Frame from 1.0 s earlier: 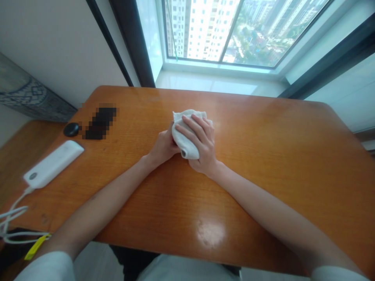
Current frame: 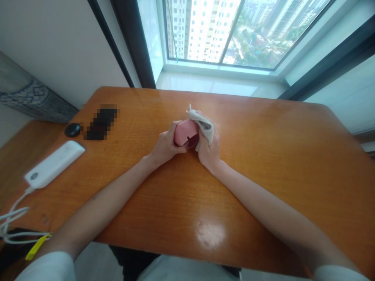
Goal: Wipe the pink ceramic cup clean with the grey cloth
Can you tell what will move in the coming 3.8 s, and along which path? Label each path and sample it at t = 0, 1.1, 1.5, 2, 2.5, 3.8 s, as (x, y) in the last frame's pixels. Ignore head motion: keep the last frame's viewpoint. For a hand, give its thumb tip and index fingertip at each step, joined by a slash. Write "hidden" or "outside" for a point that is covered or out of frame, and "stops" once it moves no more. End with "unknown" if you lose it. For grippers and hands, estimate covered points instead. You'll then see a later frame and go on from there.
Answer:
pink ceramic cup: (187, 134) (181, 141) (186, 135) (178, 141) (183, 138) (190, 134)
light grey cloth: (202, 126) (191, 131) (200, 126) (192, 135) (194, 130) (205, 125)
right hand: (200, 132)/(191, 115) (189, 142)/(183, 123) (199, 134)/(192, 116) (191, 146)/(183, 124) (194, 140)/(186, 121) (204, 130)/(195, 115)

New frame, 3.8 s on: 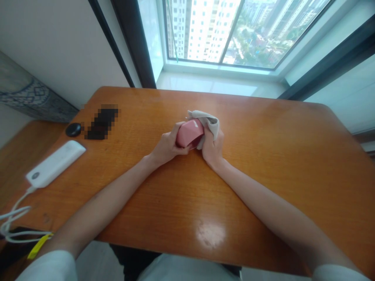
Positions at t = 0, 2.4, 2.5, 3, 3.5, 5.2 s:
pink ceramic cup: (190, 134) hidden hidden (187, 136) (180, 140) (183, 139)
light grey cloth: (206, 125) (190, 131) (191, 131) (199, 125) (194, 132) (193, 129)
right hand: (204, 130)/(195, 115) (184, 146)/(179, 126) (184, 145)/(179, 125) (196, 137)/(190, 118) (192, 141)/(186, 121) (191, 141)/(185, 121)

